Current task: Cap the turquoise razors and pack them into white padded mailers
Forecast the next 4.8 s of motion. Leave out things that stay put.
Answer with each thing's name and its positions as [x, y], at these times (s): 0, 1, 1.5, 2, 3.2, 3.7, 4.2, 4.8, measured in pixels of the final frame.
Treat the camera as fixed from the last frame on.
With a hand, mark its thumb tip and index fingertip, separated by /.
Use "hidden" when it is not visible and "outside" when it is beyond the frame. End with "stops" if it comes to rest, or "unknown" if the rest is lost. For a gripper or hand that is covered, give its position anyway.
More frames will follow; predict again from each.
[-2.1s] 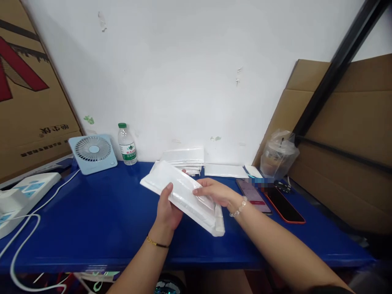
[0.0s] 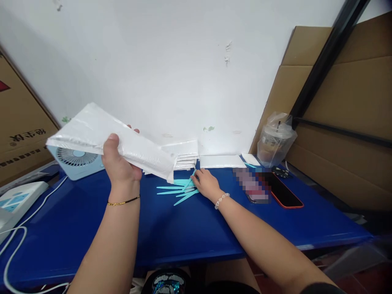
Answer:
white padded mailer: [111, 142] [123, 186] stops
bunch of turquoise razors: [182, 189] [194, 188] [200, 194] [195, 191] stops
left hand: [116, 136]/[120, 129] [191, 185]/[191, 178] [199, 205]/[198, 185] [192, 180]/[192, 182] [196, 189]/[192, 186] [193, 185]/[190, 184] stops
right hand: [193, 176]/[196, 178] [211, 179]/[205, 179] [208, 186]/[202, 185] [206, 185]/[204, 177] [208, 189]/[209, 187] [210, 185]/[211, 183] stops

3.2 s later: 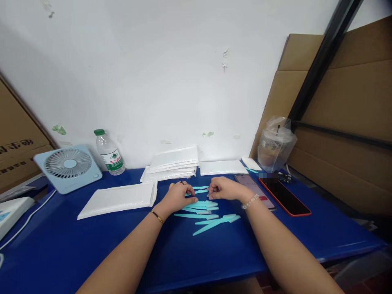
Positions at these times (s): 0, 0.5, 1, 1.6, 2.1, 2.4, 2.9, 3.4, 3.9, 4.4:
left hand: [198, 199]/[194, 196] [194, 194]/[191, 194] [195, 196]/[192, 199] [195, 195]/[191, 197] [196, 207]/[192, 206] [197, 198]/[194, 193] [193, 204]/[190, 204] [211, 228]/[205, 218] [192, 200]/[188, 201] [206, 213]/[203, 206]
right hand: [211, 198]/[212, 197] [213, 194]/[214, 192] [215, 197]/[215, 195] [215, 194]/[216, 193] [209, 210]/[211, 207] [215, 193]/[214, 194] [212, 203]/[214, 204] [227, 216]/[224, 209] [221, 196]/[220, 196] [224, 220]/[222, 215]

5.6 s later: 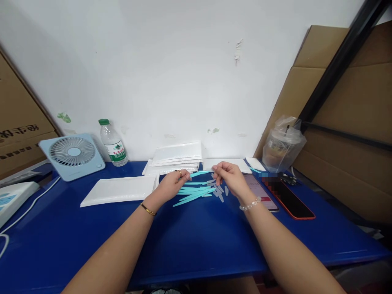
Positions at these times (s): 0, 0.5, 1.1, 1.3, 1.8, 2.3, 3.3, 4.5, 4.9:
turquoise razor: [200, 173] [201, 208] [198, 209] stops
left hand: [190, 175]/[190, 183] [199, 207]/[197, 208] [193, 192]/[189, 193] [191, 188]/[188, 189] [189, 177]/[190, 182] [189, 177]/[188, 180] [197, 194]/[194, 197] [189, 185]/[189, 190] [194, 196]/[194, 194]
right hand: [214, 167]/[215, 173] [219, 190]/[224, 190] [223, 184]/[218, 184] [221, 177]/[215, 177] [218, 173]/[218, 172] [217, 171]/[217, 171] [222, 180]/[224, 180] [211, 184]/[208, 185] [220, 187]/[218, 188]

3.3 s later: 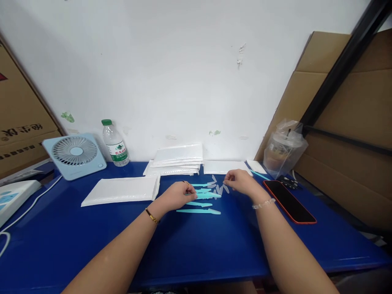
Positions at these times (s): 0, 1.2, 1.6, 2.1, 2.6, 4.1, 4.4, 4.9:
left hand: [198, 195]/[195, 198] [190, 186]/[190, 191] [195, 198]/[195, 195] [196, 200]/[196, 194] [195, 191]/[192, 195] [194, 191]/[193, 194] [193, 186]/[191, 189] [195, 186]/[193, 189]
right hand: [223, 182]/[225, 183] [212, 186]/[209, 187] [221, 189]/[219, 190] [223, 190]/[224, 190] [224, 193]/[220, 194] [215, 179]/[215, 177] [214, 175]/[217, 176] [210, 179]/[213, 179]

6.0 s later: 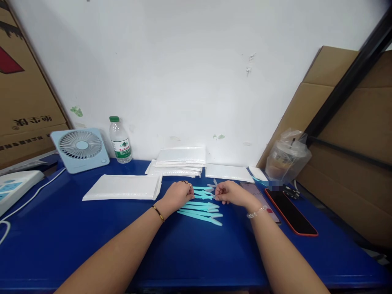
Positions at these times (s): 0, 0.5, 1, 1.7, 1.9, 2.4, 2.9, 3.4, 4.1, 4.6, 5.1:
left hand: [194, 197]/[192, 198] [193, 185]/[193, 187] [192, 185]/[192, 188] [200, 198]/[198, 202] [198, 196]/[199, 198] [193, 191]/[192, 192] [195, 190]/[193, 191] [191, 192]/[191, 192] [197, 191]/[198, 184] [205, 205]/[200, 185] [205, 205]/[199, 186]
right hand: [216, 199]/[217, 199] [218, 186]/[221, 185] [218, 188]/[218, 186] [222, 178]/[222, 180] [217, 181]/[218, 183] [217, 186]/[218, 186] [211, 192]/[212, 191] [215, 191]/[214, 192] [215, 186]/[213, 185] [220, 188]/[219, 187] [211, 190]/[209, 189]

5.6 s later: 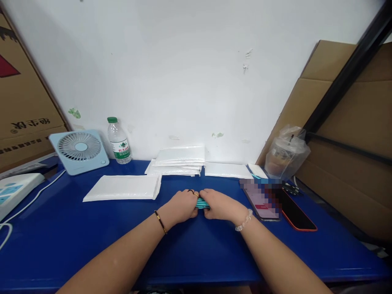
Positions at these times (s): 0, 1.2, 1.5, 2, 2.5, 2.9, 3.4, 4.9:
white padded mailer: [124, 188] [129, 190] [163, 185] [163, 175] [158, 178] [154, 182] [160, 184] [178, 141]
bunch of turquoise razors: [202, 203] [196, 187] [197, 185] [197, 169] [200, 147] [189, 157] [177, 161] hidden
left hand: [196, 210]/[196, 203] [146, 200]/[153, 177] [168, 196]/[175, 178] [172, 189]/[176, 172] [173, 184]/[175, 166] [174, 181]/[176, 164] [179, 181]/[181, 163] [151, 153]/[150, 148]
right hand: [207, 211]/[202, 204] [203, 192]/[205, 193] [210, 188]/[208, 185] [216, 163]/[213, 165] [229, 144]/[224, 146] [223, 146]/[217, 150] [196, 147]/[196, 152] [202, 136]/[207, 143]

